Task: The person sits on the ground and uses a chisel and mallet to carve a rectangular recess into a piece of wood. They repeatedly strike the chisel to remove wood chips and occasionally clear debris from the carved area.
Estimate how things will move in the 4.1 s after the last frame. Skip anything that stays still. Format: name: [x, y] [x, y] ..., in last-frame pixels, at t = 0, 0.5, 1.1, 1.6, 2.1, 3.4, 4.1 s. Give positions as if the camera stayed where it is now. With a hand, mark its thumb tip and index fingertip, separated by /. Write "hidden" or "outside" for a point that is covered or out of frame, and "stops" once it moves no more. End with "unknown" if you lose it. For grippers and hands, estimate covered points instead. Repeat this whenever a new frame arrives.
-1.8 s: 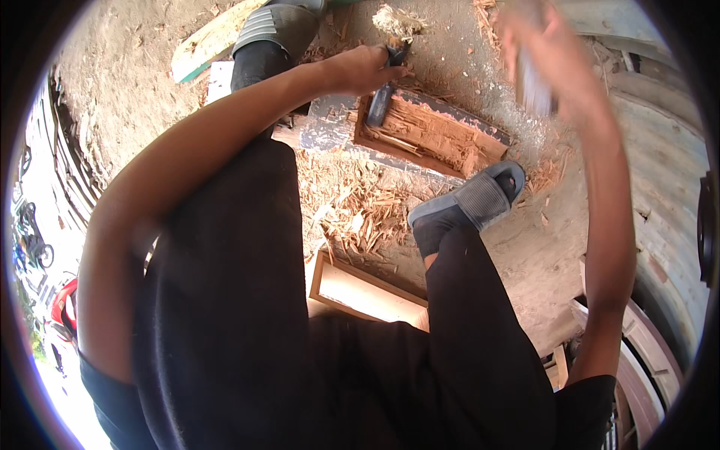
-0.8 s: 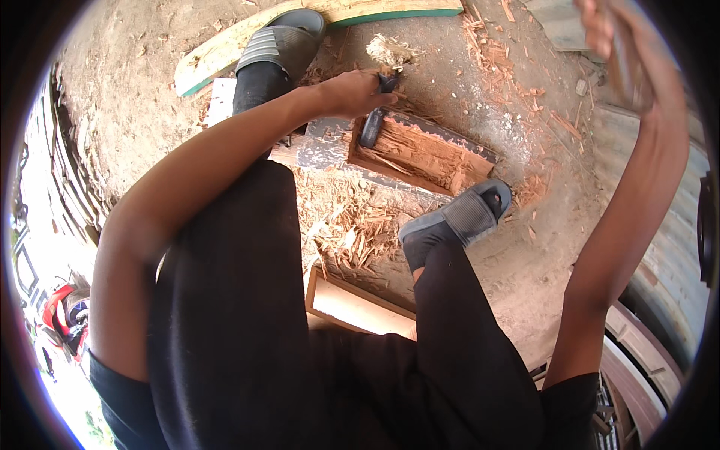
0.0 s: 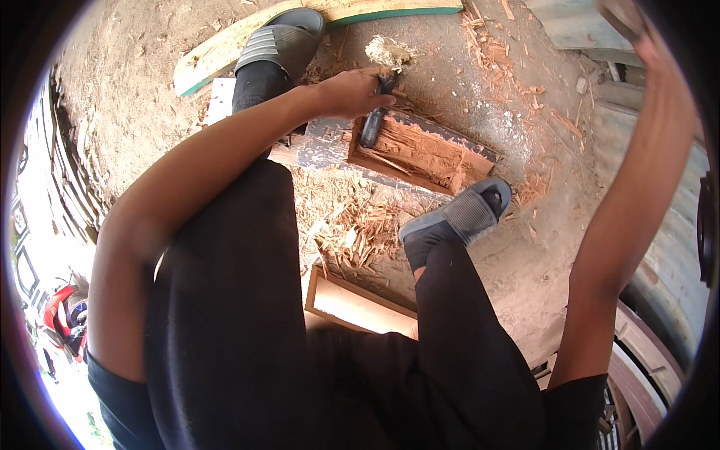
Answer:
hatchet with wooden handle: [622, 16] [587, 57] [473, 79] [448, 57] [484, 132] [481, 154] [480, 82]
left hand: [402, 101]/[372, 102] [389, 104]/[367, 103] [384, 109]/[368, 100] [393, 109]/[371, 100] [420, 82]/[406, 90] [422, 68]/[411, 75] [418, 83]/[409, 79]

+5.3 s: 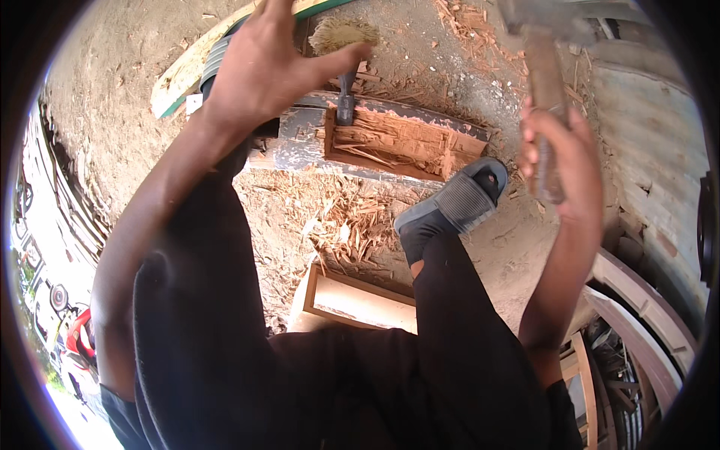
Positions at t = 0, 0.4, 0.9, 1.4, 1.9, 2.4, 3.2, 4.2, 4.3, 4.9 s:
metal chisel with frayed wooden handle: [347, 81] [344, 81] [346, 73] [344, 70] [343, 70] [333, 36] [378, 84] [384, 75] stops
hatchet with wooden handle: [546, 90] [498, 131] [464, 129] [465, 137] [469, 145] [471, 145] [469, 152] [592, 37] [456, 70] [529, 41]
left hand: [348, 67]/[333, 40] [381, 42]/[369, 40] [378, 35]/[364, 35] [376, 36]/[362, 32] [376, 32]/[362, 28] outside [409, 46]/[407, 40] [413, 74]/[386, 82] [412, 75]/[388, 83] [403, 82]/[373, 81]
right hand: [537, 107]/[531, 99] [483, 155]/[486, 157] [442, 150]/[442, 155] [442, 155]/[443, 160] [448, 164]/[449, 173] [451, 163]/[453, 167] [445, 176]/[448, 179] [551, 20]/[554, 1] [468, 103]/[480, 83] [493, 90]/[508, 74]

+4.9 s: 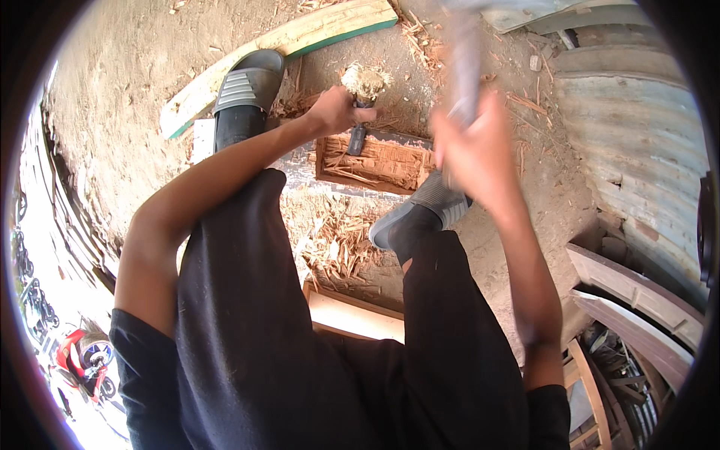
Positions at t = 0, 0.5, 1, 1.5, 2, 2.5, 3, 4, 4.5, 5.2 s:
metal chisel with frayed wooden handle: [362, 109] [361, 115] [342, 104] [350, 104] [374, 103] [357, 102] [352, 113] [351, 111] [317, 72] [343, 116]
hatchet with wooden handle: [464, 67] [452, 147] [451, 164] [447, 167] [588, 92] [554, 88] [455, 145] [449, 172] stops
left hand: [379, 114]/[354, 116] [394, 117]/[380, 113] [381, 95]/[361, 100] [389, 115]/[364, 90] [396, 115]/[378, 87] [387, 119]/[370, 86] [350, 127]/[339, 108] [381, 74]/[367, 77] [329, 19]/[316, 25] [382, 80]/[368, 72]
right hand: [439, 108]/[452, 95] [438, 172]/[439, 176] [435, 182]/[438, 187] [433, 189]/[435, 193] [526, 94]/[512, 95] [524, 111]/[496, 125] [444, 168]/[441, 175] [435, 187]/[433, 197] [431, 194]/[428, 202] [432, 192]/[430, 200]

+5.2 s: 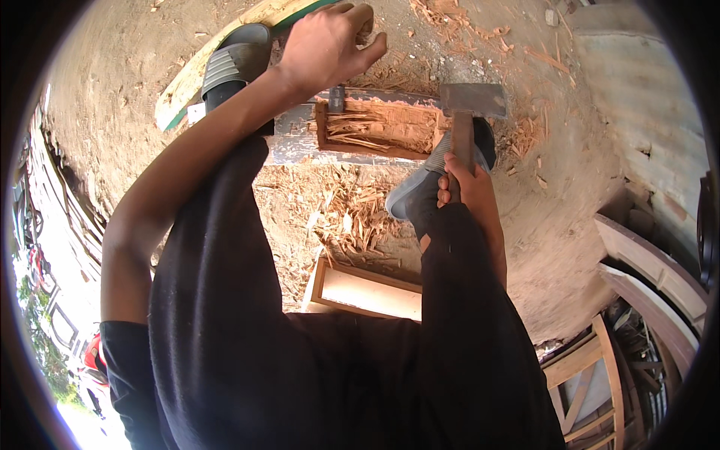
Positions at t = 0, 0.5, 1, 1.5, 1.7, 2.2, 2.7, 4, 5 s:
metal chisel with frayed wooden handle: [336, 79] [336, 68] [343, 60] [365, 60] [361, 59] [356, 73] [346, 53] [476, 120] [435, 135]
hatchet with wooden handle: [462, 135] [458, 130] [450, 126] [453, 129] [511, 72] [429, 62] [482, 114] [490, 222] [536, 222]
left hand: [376, 36]/[359, 29] [357, 41]/[350, 46] [374, 35]/[360, 59] [390, 48]/[361, 55] [384, 49]/[367, 58] [399, 64]/[376, 69] [389, 23]/[371, 32] [503, 153]/[505, 120] [466, 156]/[467, 137]
right hand: [447, 157]/[446, 166] [444, 148]/[447, 161] [438, 149]/[435, 156] [444, 152]/[443, 163] [498, 97]/[486, 118] [431, 102]/[439, 116] [477, 119]/[477, 134] [484, 228]/[478, 235] [514, 231]/[505, 235]

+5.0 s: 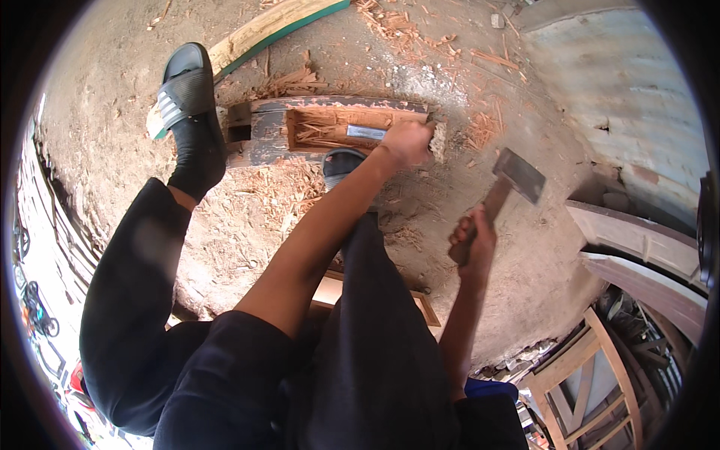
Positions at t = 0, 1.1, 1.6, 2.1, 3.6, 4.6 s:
metal chisel with frayed wooden handle: [396, 136] [397, 136] [394, 135] [393, 136] [397, 128] [382, 127]
hatchet with wooden handle: [496, 198] [460, 196] [460, 196] [463, 190] [490, 207] [451, 177]
left hand: [425, 152]/[425, 135] [421, 148]/[423, 134] [423, 149]/[426, 128] [428, 154]/[428, 105] [430, 146]/[431, 120] [411, 143]/[414, 120]
right hand: [476, 209]/[469, 216] [444, 213]/[445, 220] [448, 212]/[446, 218] [457, 201]/[454, 209] [482, 221]/[475, 224] [441, 196]/[441, 200]

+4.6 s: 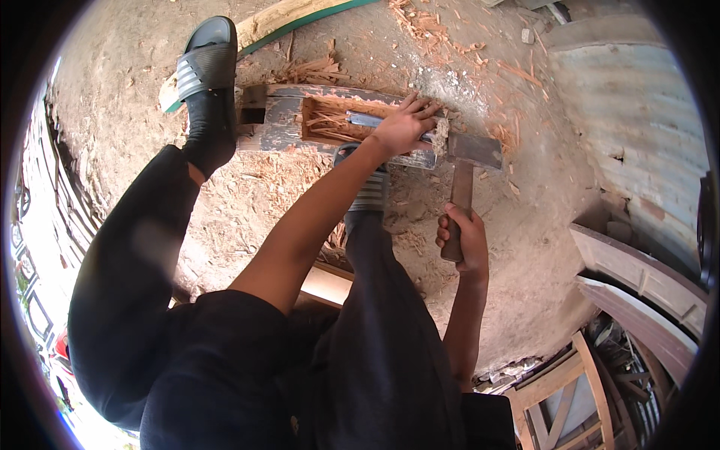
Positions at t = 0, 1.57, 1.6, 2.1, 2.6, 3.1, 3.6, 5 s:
metal chisel with frayed wooden handle: [397, 126] [387, 129] [388, 128] [385, 121] [382, 122] [384, 121] [375, 119] [367, 120]
hatchet with wooden handle: [462, 187] [441, 188] [438, 187] [433, 182] [431, 180] [528, 198] [524, 205] [534, 201]
left hand: [424, 145]/[431, 123] [417, 148]/[422, 123] [415, 147]/[421, 123] [398, 138]/[402, 114] [393, 138]/[396, 113] [402, 162]/[392, 116] [397, 161]/[384, 113] [393, 162]/[382, 111]
right hand: [450, 205]/[449, 208] [430, 200]/[428, 204] [428, 201]/[426, 205] [413, 199]/[412, 204] [422, 190]/[422, 197] [492, 185]/[489, 192] [504, 208]/[502, 212] [496, 186]/[491, 193]

